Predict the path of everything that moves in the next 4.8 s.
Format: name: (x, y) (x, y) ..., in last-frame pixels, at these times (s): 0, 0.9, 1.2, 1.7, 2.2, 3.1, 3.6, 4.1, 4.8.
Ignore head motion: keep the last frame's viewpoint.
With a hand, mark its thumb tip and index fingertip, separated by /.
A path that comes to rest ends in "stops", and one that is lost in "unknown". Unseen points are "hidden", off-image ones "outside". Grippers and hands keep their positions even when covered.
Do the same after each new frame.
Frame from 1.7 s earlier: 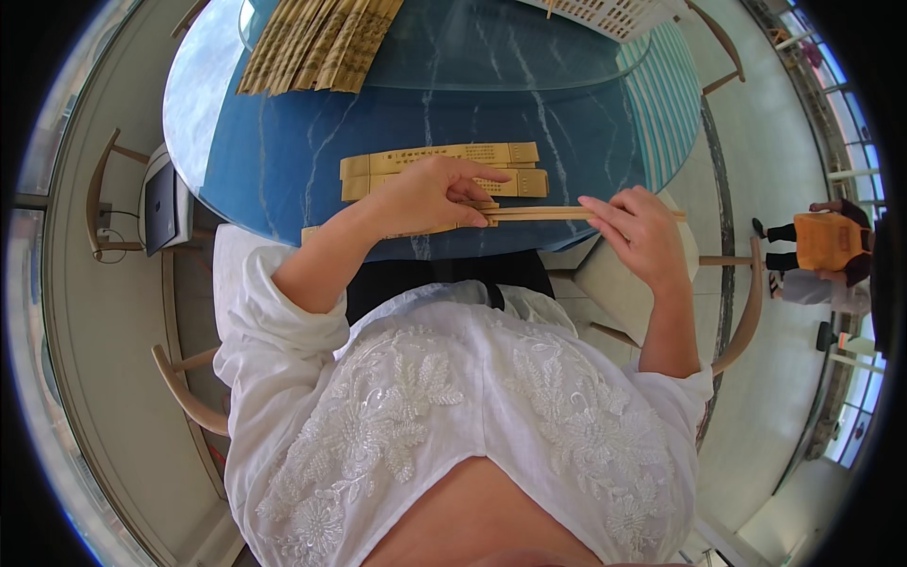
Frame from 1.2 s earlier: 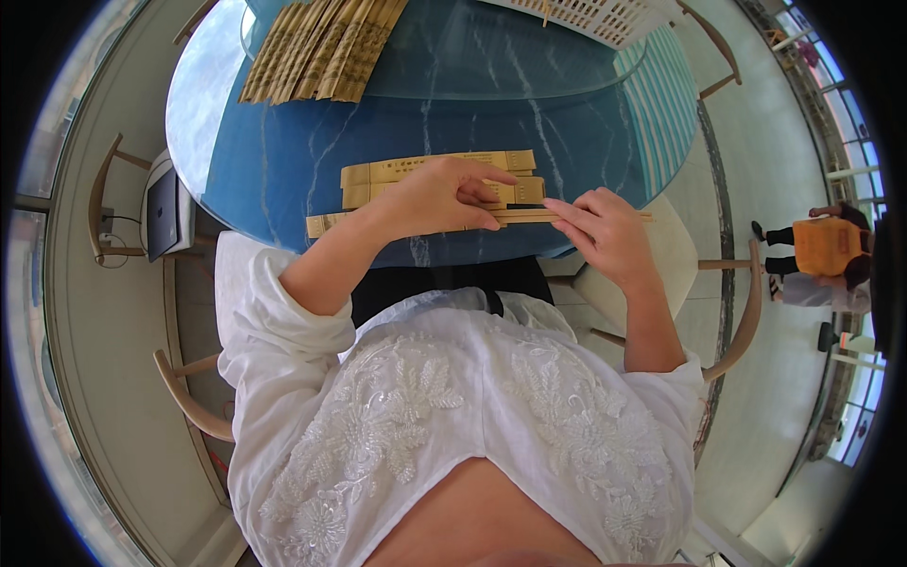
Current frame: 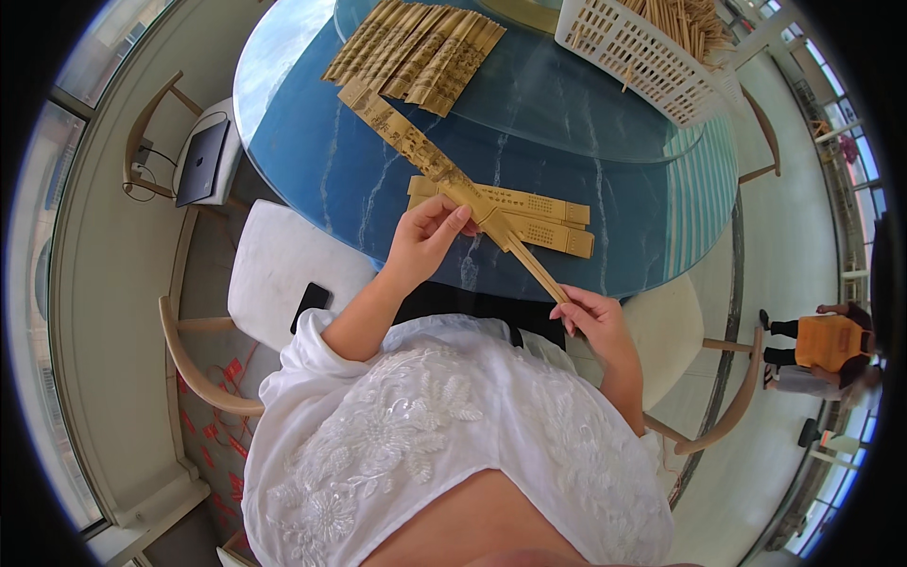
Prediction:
printed brown paper chopstick sleeve: (429, 160) (481, 211) (479, 213) (483, 213) (497, 261) (404, 52) (402, 51) (410, 44) hidden
pair of wooden chopsticks: (524, 257) (546, 324) hidden hidden hidden hidden hidden hidden hidden
left hand: (467, 214)/(479, 217) (490, 242)/(495, 252) (493, 245)/(500, 257) (495, 247)/(502, 256) (409, 220)/(416, 225) (379, 93)/(385, 90) (386, 86)/(376, 97) (430, 115)/(419, 127) (481, 249)/(488, 213)
right hand: (562, 305)/(554, 279) (544, 337)/(530, 295) (547, 318)/(537, 292) (547, 314)/(538, 292) (592, 303)/(585, 286) (597, 238)/(598, 229) (598, 237)/(598, 231) (617, 222)/(617, 215) (653, 27)/(663, 30)

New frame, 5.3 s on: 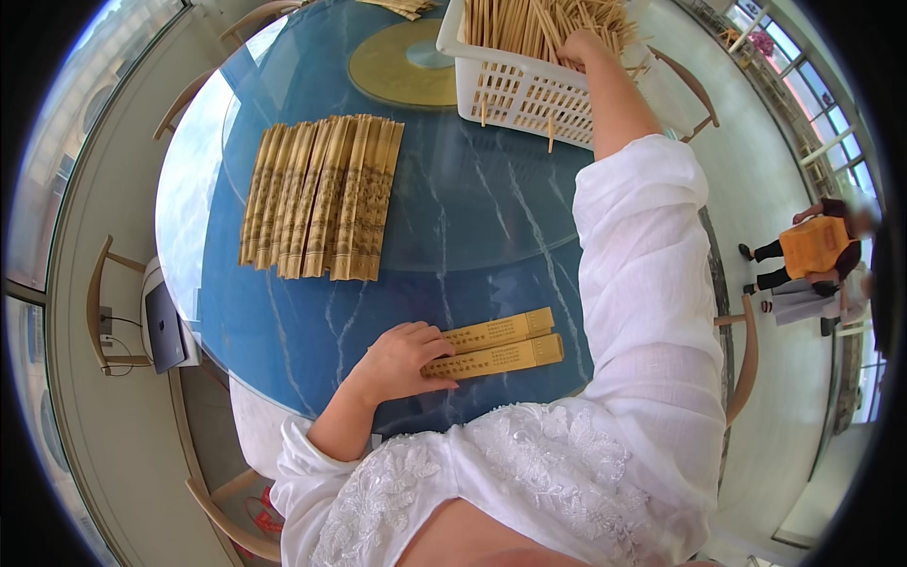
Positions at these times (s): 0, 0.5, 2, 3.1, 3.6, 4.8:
pair of wooden chopsticks: hidden hidden (523, 329) (572, 325) (567, 323) (498, 367)
printed brown paper chopstick sleeve: hidden hidden (474, 371) (474, 371) (470, 369) (413, 361)
left hand: (454, 384)/(449, 354) (450, 381)/(448, 349) (450, 342)/(446, 295) (455, 366)/(454, 344) (452, 364)/(453, 348) (403, 348)/(409, 348)
right hand: (551, 50)/(570, 55) (556, 63)/(569, 63) (526, 335)/(516, 314) (559, 329)/(558, 307) (552, 333)/(557, 317) (483, 389)/(491, 377)

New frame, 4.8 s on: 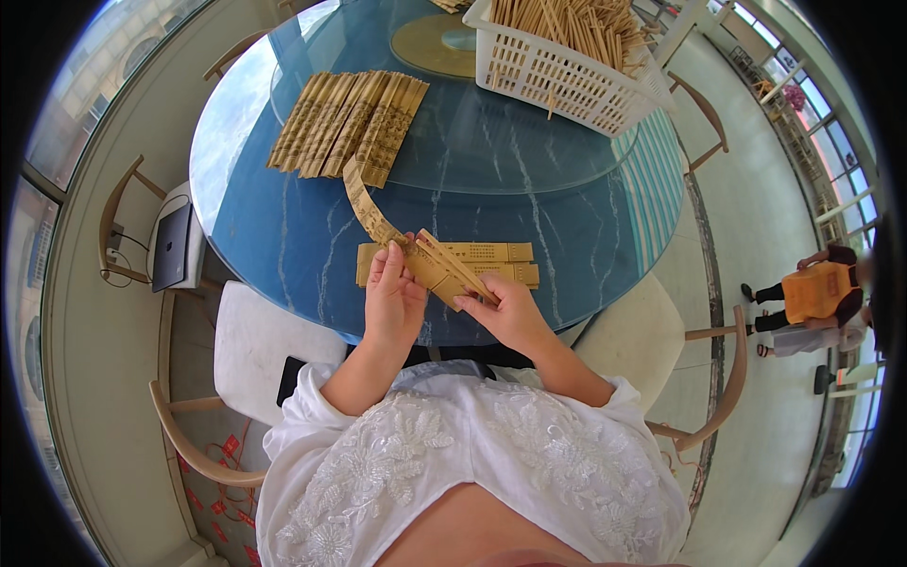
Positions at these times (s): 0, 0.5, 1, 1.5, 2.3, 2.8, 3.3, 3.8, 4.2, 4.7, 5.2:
pair of wooden chopsticks: (475, 283) (538, 252) (547, 252) (536, 264) (530, 267) (525, 266) (530, 260) (566, 284) (572, 288) (565, 287) (557, 284)
printed brown paper chopstick sleeve: (395, 238) (414, 270) (428, 269) (422, 278) (407, 282) (398, 288) (393, 287) (403, 286) (403, 290) (409, 295) (418, 288)
left hand: (390, 246)/(395, 247) (402, 272)/(413, 278) (406, 270)/(421, 283) (489, 290)/(496, 275) (488, 293)/(496, 281) (491, 289)/(491, 281) (483, 277)/(485, 271) (483, 274)/(481, 270) (483, 281)/(483, 276) (489, 294)/(489, 286) (469, 294)/(467, 286)
right hand: (457, 301)/(467, 296) (511, 258)/(514, 259) (521, 259)/(521, 258) (514, 277)/(514, 272) (505, 279)/(502, 270) (504, 280)/(501, 267) (533, 267)/(527, 252) (554, 289)/(548, 269) (554, 294)/(545, 276) (539, 298)/(527, 280) (526, 293)/(518, 267)

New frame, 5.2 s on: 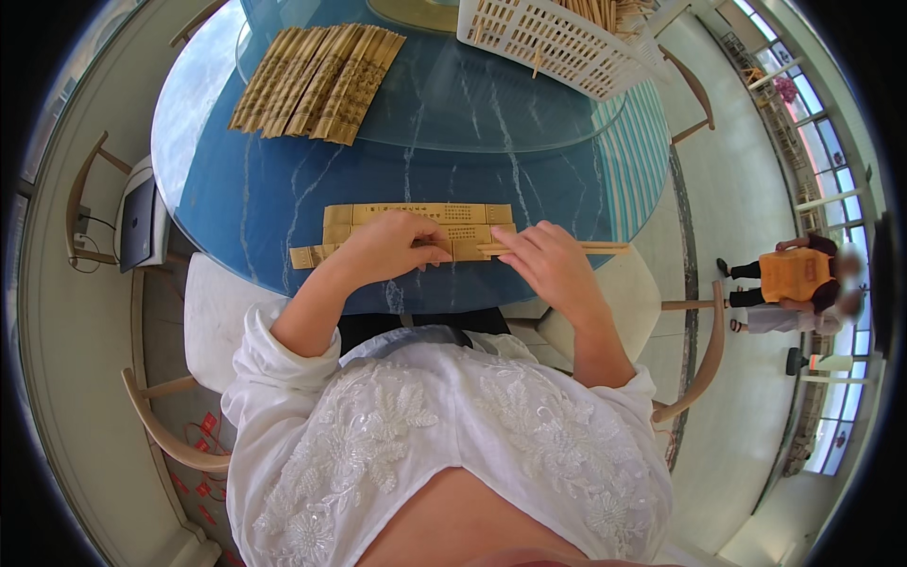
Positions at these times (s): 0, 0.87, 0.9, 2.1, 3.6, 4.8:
pair of wooden chopsticks: (539, 249) (528, 223) (528, 222) (567, 211) hidden hidden
printed brown paper chopstick sleeve: (388, 254) (375, 243) (375, 243) (457, 234) (491, 221) (337, 73)
left hand: (443, 259)/(442, 250) (410, 248)/(411, 245) (410, 249)/(411, 246) (377, 258)/(380, 254) (388, 256)/(394, 257) (296, 136)/(307, 138)
right hand: (505, 258)/(497, 230) (609, 207)/(595, 200) (609, 207)/(595, 199) (587, 200)/(579, 195) (568, 206)/(595, 187) (545, 203)/(540, 191)

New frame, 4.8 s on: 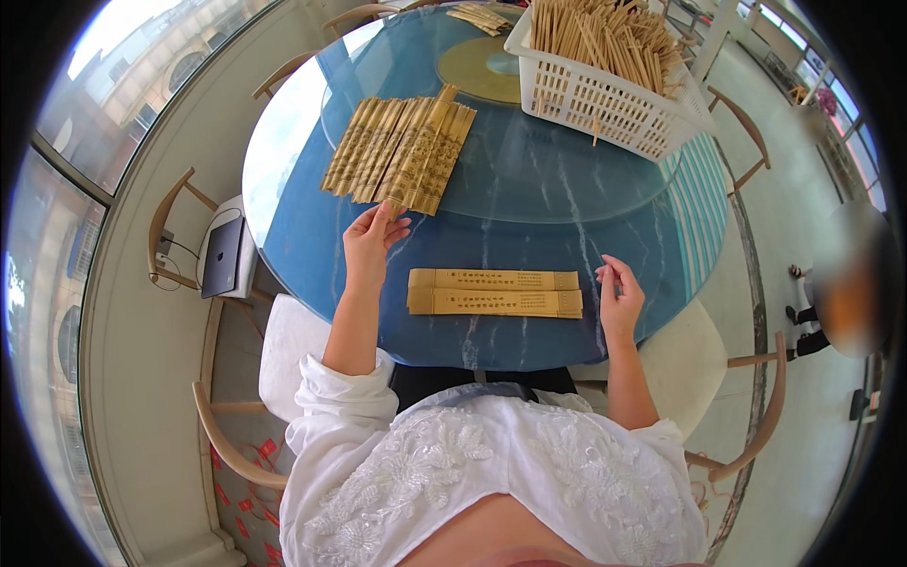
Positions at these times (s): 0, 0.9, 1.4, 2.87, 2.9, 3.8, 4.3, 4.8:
pair of wooden chopsticks: hidden hidden hidden (571, 269) (571, 273) (566, 336) (560, 349) (607, 322)
left hand: (384, 203)/(394, 205) (473, 301)/(476, 279) (477, 315)/(481, 296) (473, 306)/(473, 278) (474, 308)/(476, 281) (494, 341)/(501, 324) (485, 338)/(500, 328) (460, 312)/(466, 299)
right hand: (610, 268)/(605, 257) (607, 268)/(604, 257) (626, 71)/(629, 64) (595, 266)/(574, 245) (595, 270)/(574, 248) (577, 340)/(551, 315) (554, 356)/(544, 335) (598, 325)/(600, 303)

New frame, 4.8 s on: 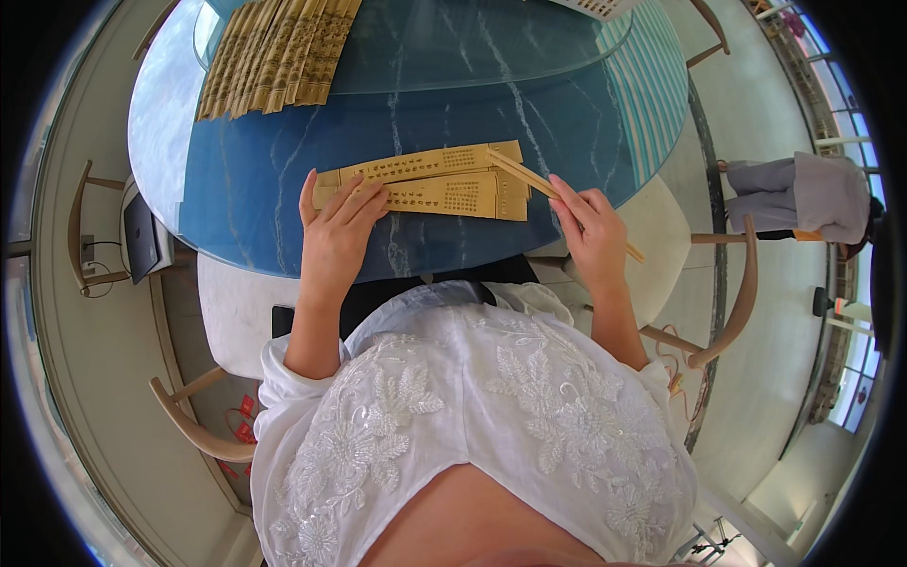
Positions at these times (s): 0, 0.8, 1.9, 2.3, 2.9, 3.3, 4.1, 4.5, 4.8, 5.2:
pair of wooden chopsticks: (564, 200) (526, 177) (516, 185) (519, 180) (517, 180) (525, 181) (521, 175) (512, 160) (549, 168) (560, 180)
printed brown paper chopstick sleeve: (425, 196) (368, 132) (391, 192) (387, 189) (384, 200) (384, 192) (383, 188) (377, 176) (366, 194) (361, 194)
left hand: (379, 212)/(383, 194) (358, 174)/(374, 167) (449, 259)/(446, 256) (479, 224)/(488, 208) (474, 218)/(485, 205) (477, 217)/(488, 205) (476, 209)/(478, 202) (471, 187)/(472, 176) (459, 175)/(457, 167) (458, 175)/(455, 168)
right hand: (552, 204)/(552, 177) (528, 192)/(527, 160) (496, 203)/(497, 167) (502, 202)/(499, 166) (496, 208)/(492, 167) (496, 201)/(492, 170) (495, 194)/(491, 168) (491, 174)/(486, 149) (541, 174)/(536, 144) (557, 192)/(547, 168)

